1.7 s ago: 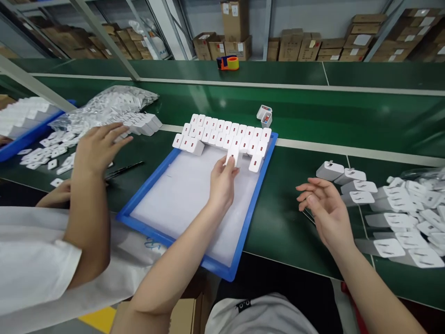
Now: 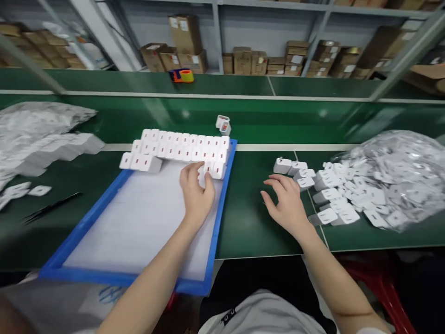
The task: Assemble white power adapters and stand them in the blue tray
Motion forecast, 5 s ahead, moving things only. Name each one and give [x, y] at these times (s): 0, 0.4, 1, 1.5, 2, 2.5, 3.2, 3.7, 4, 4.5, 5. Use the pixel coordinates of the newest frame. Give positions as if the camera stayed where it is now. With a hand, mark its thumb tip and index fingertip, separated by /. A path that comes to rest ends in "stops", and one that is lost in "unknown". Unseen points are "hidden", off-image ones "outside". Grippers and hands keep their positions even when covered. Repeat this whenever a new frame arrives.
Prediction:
white power adapter: [305, 184] [308, 183] [269, 198] [255, 197] [261, 204] [261, 209] [253, 216] [250, 205] [247, 199] [249, 199] [246, 203]
white adapter end cap: hidden hidden hidden hidden hidden hidden hidden hidden hidden [353, 170] [244, 195]
left hand: [212, 173]/[210, 162] [232, 189]/[237, 175] [248, 205]/[256, 186] [251, 194]/[255, 193] [253, 199]/[261, 195] [256, 202]/[264, 198] [263, 215]/[268, 213] [260, 204]/[260, 199] [254, 194]/[257, 194] [249, 192]/[256, 194] [243, 186]/[252, 198]
right hand: [268, 192]/[267, 188] [307, 186]/[314, 185] [278, 195]/[273, 187] [263, 204]/[261, 191] [267, 211]/[267, 197] [262, 214]/[258, 208] [257, 220]/[260, 216] [258, 217]/[266, 193] [353, 168]/[358, 160] [348, 162]/[353, 165] [255, 202]/[239, 195]

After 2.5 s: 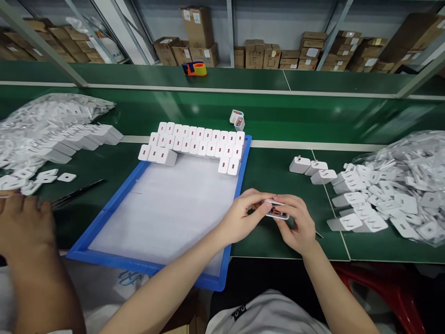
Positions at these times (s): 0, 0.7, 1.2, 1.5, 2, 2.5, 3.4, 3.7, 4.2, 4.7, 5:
white power adapter: [277, 210] [268, 217] [265, 206] [262, 199] [263, 199] [260, 203] [265, 203] [265, 198] [266, 200] [209, 162] [215, 163]
white adapter end cap: hidden hidden hidden hidden [371, 170] [260, 196] [266, 204] [265, 199] [266, 200] hidden hidden
left hand: [272, 203]/[279, 198] [281, 217]/[284, 214] [275, 205]/[273, 199] [270, 195]/[271, 194] [264, 192]/[270, 194] [259, 186]/[266, 198] [266, 191]/[271, 195] [262, 191]/[268, 190] [263, 194]/[270, 191] [204, 163]/[211, 159] [207, 164]/[212, 164]
right hand: [277, 215]/[275, 210] [271, 221]/[277, 218] [274, 219]/[284, 194] [374, 168]/[379, 160] [366, 161]/[371, 165] [271, 202]/[256, 196] [269, 207]/[263, 196] [270, 199]/[269, 189] [272, 199]/[281, 192] [286, 188]/[284, 181] [286, 190]/[283, 184]

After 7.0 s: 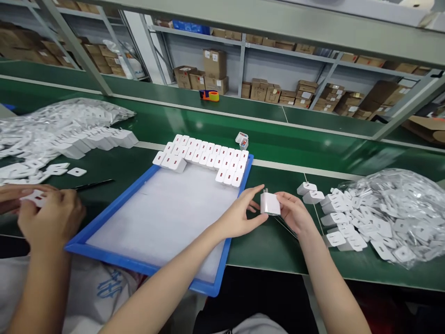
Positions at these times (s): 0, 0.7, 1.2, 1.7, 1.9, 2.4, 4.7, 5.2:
white power adapter: [270, 203] [259, 203] [261, 204] [260, 204] [261, 205] [260, 210] [269, 214] [269, 213]
left hand: [265, 215]/[263, 187] [263, 199]/[259, 197] [265, 200]/[266, 197] [267, 200]/[266, 201] [266, 201]/[265, 201] [265, 202]/[256, 194] [269, 203]/[276, 206] [268, 203]/[274, 205]

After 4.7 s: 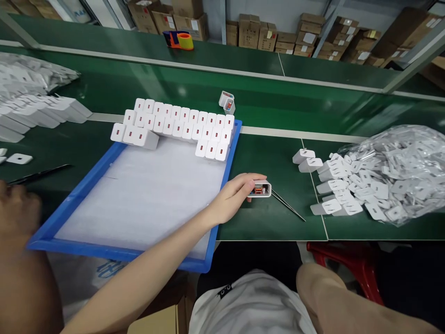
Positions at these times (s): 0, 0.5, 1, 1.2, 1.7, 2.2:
white power adapter: [259, 190] [259, 189] [255, 180] [254, 181] [253, 183] [249, 182]
white adapter end cap: hidden hidden hidden hidden [375, 159] [250, 175]
left hand: [257, 179]/[268, 180] [256, 180]/[265, 179] [251, 171]/[260, 174] [251, 172]/[260, 175] [251, 173]/[261, 178] [247, 170]/[253, 183]

